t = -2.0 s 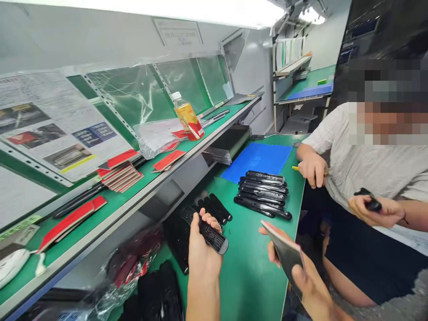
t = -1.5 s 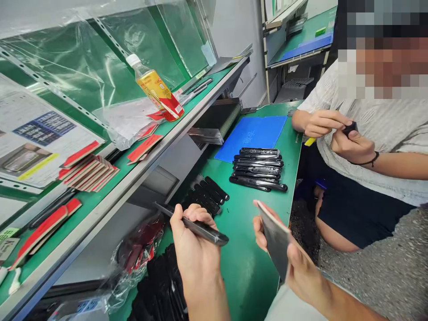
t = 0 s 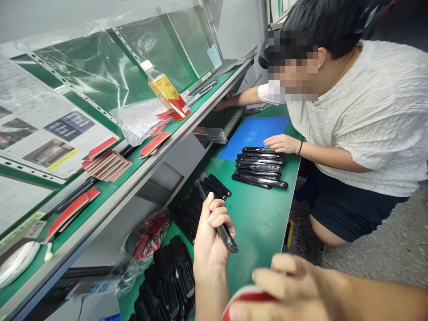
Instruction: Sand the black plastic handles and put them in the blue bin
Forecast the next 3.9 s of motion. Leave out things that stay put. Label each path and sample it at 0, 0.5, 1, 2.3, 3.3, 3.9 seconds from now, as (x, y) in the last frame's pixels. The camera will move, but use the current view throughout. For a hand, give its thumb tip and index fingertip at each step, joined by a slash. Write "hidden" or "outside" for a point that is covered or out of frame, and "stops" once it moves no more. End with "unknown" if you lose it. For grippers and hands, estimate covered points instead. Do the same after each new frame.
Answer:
red sanding pad: (249, 301) (255, 312) (267, 252) (276, 243) (246, 293) (263, 186)
black plastic handle: (217, 218) (214, 217) (205, 228) (220, 228) (228, 227) (218, 256)
left hand: (211, 200)/(209, 211) (210, 201)/(204, 213) (195, 205)/(190, 215) (211, 203)/(219, 191) (230, 204)/(235, 193) (223, 243)/(238, 231)
right hand: outside outside (270, 247)/(251, 236) (285, 263)/(259, 225) outside/(239, 309) (270, 185)/(258, 185)

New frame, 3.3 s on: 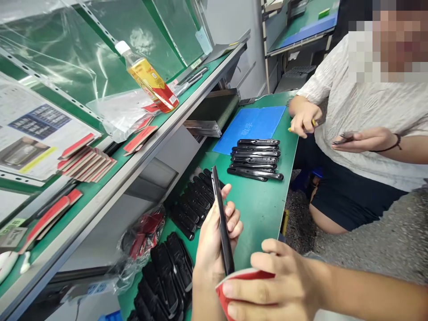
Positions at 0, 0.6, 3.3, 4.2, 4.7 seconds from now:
red sanding pad: (242, 290) (259, 178) (266, 242) (253, 195) (292, 211)
black plastic handle: (223, 223) (211, 255) (215, 226) (176, 237) (166, 240)
left hand: (224, 199)/(229, 188) (217, 241)/(232, 227) (212, 229)/(207, 220) unknown
right hand: outside/(234, 308) (266, 178)/(253, 178) (262, 234)/(251, 217) (262, 218)/(243, 208) (287, 215)/(280, 202)

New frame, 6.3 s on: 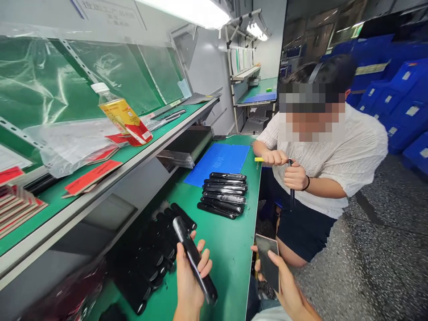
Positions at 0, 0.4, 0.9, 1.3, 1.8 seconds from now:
red sanding pad: (268, 260) (235, 278) (229, 214) (234, 234) (209, 313)
black plastic handle: (195, 259) (200, 291) outside (195, 300) (203, 296)
left hand: (189, 242)/(195, 235) (196, 249)/(209, 240) (198, 291)/(212, 281) (193, 260)/(192, 250) (210, 289)/(211, 266)
right hand: (268, 250)/(252, 250) (229, 315)/(221, 271) (234, 230)/(221, 224) (240, 242)/(228, 229) (214, 305)/(196, 298)

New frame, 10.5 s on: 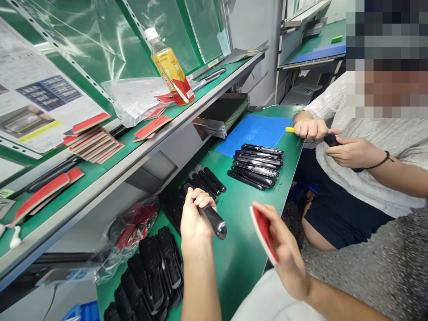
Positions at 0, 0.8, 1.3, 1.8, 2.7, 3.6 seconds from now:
red sanding pad: (264, 234) (254, 223) (260, 208) (261, 218) (266, 244) (236, 246)
black plastic handle: (206, 212) (205, 213) (207, 223) (212, 219) (219, 216) (222, 205)
left hand: (194, 189)/(192, 197) (194, 189)/(191, 198) (199, 189)/(198, 188) (202, 188)/(204, 183) (209, 188)/(217, 181) (222, 193)/(220, 184)
right hand: (275, 246)/(255, 205) (241, 233)/(254, 203) (257, 204)/(249, 187) unknown

